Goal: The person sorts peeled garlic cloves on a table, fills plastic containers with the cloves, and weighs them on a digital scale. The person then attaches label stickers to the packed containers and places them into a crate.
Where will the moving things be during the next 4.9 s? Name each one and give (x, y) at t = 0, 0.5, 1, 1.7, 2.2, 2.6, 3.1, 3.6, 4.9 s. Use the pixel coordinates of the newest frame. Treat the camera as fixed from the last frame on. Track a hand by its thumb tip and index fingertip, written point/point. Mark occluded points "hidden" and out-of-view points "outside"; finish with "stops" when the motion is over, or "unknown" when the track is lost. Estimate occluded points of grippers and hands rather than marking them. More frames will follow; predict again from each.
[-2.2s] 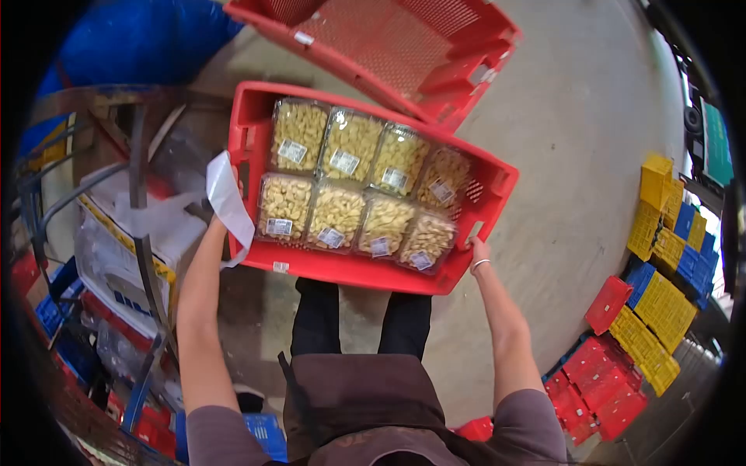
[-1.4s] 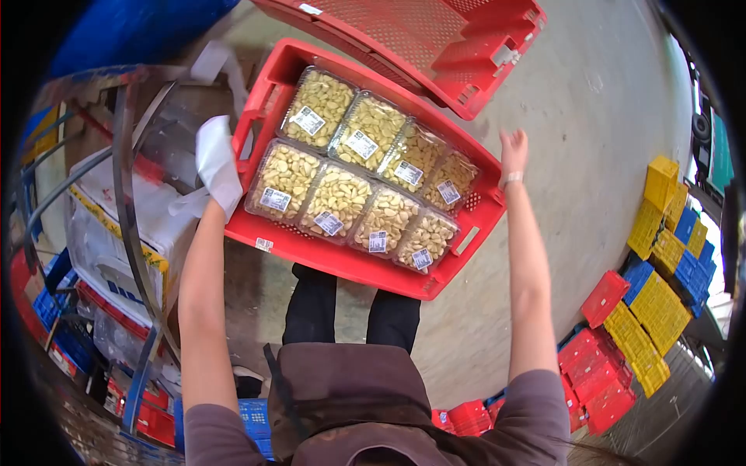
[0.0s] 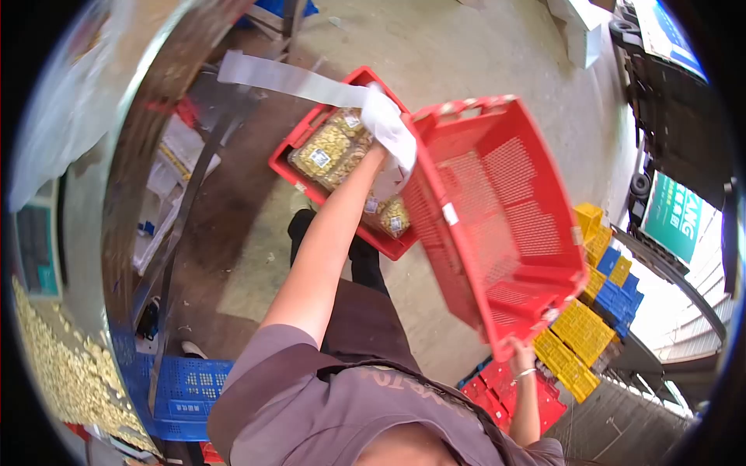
empty red crate: (495, 221) (430, 228) (461, 219) (437, 217) (419, 177) (399, 174) (417, 176) stops
white label backing strip: (373, 114) (378, 217) (458, 174) (310, 290) (272, 224) (244, 204) (275, 208) (318, 401) hidden
left hand: (399, 119)/(404, 123) (378, 232)/(371, 221) (457, 176)/(468, 153) (368, 299)/(352, 290) (338, 194)/(321, 190) (308, 167)/(292, 161) (299, 210)/(298, 196) (325, 404)/(288, 379) unknown
right hand: (511, 340)/(513, 334) (428, 340)/(430, 333) (427, 321)/(426, 316) (516, 225)/(537, 224) (465, 285)/(474, 281) (442, 302)/(444, 297) (404, 276)/(419, 215) (307, 427)/(286, 427) unknown

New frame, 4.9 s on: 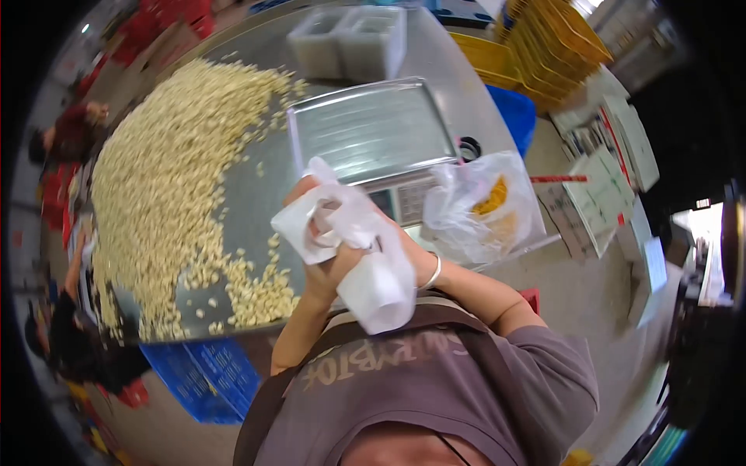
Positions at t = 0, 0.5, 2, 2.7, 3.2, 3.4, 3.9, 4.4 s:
white label backing strip: (352, 245) (562, 75) hidden hidden hidden hidden hidden hidden
clear plastic clamshell container: hidden hidden (370, 30) (378, 153) (387, 146) (368, 141) stops
left hand: (364, 239)/(321, 186) (447, 178)/(447, 142) outside (155, 425)/(131, 421) (181, 323)/(172, 317) (177, 269)/(172, 261) (202, 263)/(190, 249) (187, 250)/(186, 244)
right hand: (349, 268)/(340, 194) (559, 83)/(571, 75) (371, 41)/(377, 37) (317, 172)/(328, 163) (296, 152)/(315, 127) (263, 144)/(266, 122) (191, 225)/(186, 223) (191, 222)/(193, 220)

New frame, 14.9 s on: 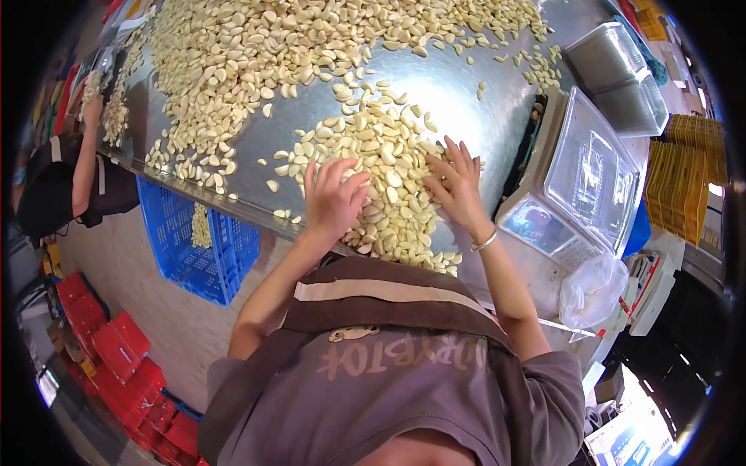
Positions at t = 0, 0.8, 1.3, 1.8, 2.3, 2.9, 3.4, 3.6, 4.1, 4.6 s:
peeled garlic clove: hidden hidden (363, 173) (176, 227) hidden hidden hidden hidden hidden hidden
peeled garlic clove: hidden hidden hidden hidden hidden hidden hidden hidden (409, 180) (189, 187)
left hand: (366, 192)/(362, 178) (377, 178)/(369, 173) (356, 188)/(365, 178) (170, 227)/(157, 224) (366, 231)/(379, 203) (382, 256)/(412, 227) (396, 254)/(412, 231) (407, 184)/(410, 175) (401, 176)/(401, 168) (189, 192)/(185, 189)
right hand: (427, 180)/(430, 156) (431, 169)/(435, 157) (386, 189)/(386, 177) (322, 147)/(314, 123) (391, 206)/(382, 171) (420, 264)/(407, 235) (425, 251)/(411, 231) (429, 230)/(427, 207) (417, 222)/(421, 187) (361, 180)/(366, 135)

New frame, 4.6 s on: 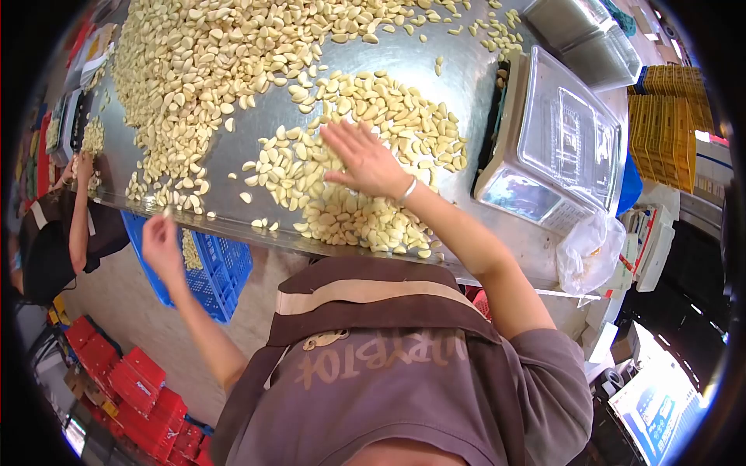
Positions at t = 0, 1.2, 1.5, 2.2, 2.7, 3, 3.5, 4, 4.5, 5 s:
handful of peeled garlic cloves: hidden hidden hidden hidden (293, 50) (308, 76) hidden hidden hidden hidden
left hand: (167, 218)/(163, 216) (343, 208)/(311, 163) (279, 149)/(272, 132) (313, 153)/(314, 139) (247, 58)/(251, 52) (279, 70)/(292, 59) (363, 224)/(361, 208) (335, 155)/(336, 125) (357, 221)/(359, 188) (349, 174)/(348, 167)
right hand: (326, 177)/(323, 131) (424, 120)/(425, 106) (425, 107)/(424, 93) (401, 114)/(399, 92) (325, 37)/(320, 25) (321, 46)/(307, 56) (382, 172)/(381, 170) (369, 163)/(367, 118) (366, 184)/(363, 136) (379, 162)/(386, 143)

